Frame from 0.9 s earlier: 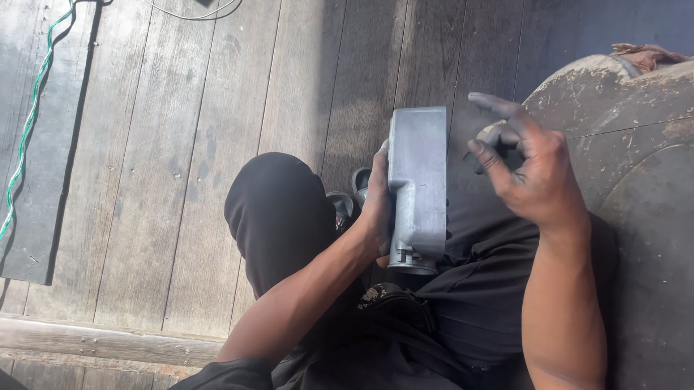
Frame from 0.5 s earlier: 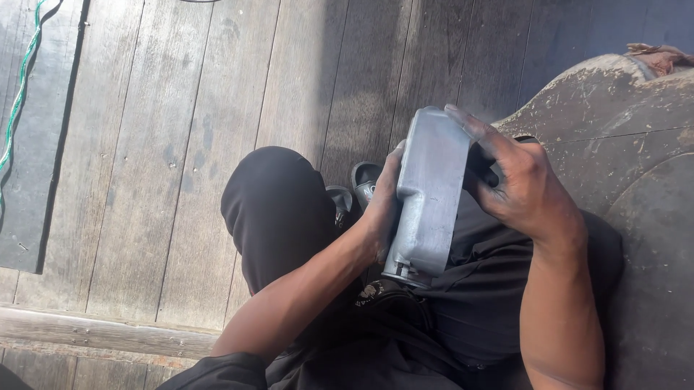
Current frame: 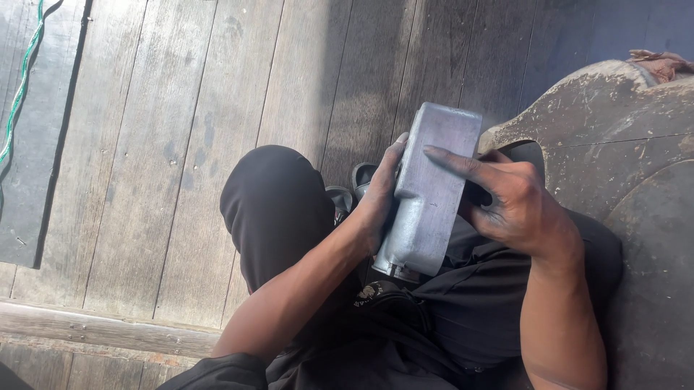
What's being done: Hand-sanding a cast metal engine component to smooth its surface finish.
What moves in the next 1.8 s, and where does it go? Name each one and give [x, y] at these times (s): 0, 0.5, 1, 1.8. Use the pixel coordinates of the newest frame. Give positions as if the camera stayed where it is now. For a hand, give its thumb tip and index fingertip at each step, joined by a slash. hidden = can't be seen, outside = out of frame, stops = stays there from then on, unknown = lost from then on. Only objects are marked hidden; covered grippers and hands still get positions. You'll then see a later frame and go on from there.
gray cast metal engine cover: [433, 188] [389, 155] [392, 146] [399, 138]
small dark piece of sandpaper: [477, 195] [478, 231] [440, 221] [438, 185]
left hand: [397, 144]/[416, 146] [348, 131]/[395, 121] [345, 124]/[401, 104] [354, 126]/[392, 106]
right hand: [460, 207]/[433, 154] [466, 257]/[457, 204] [435, 231]/[438, 215] [428, 188]/[437, 199]

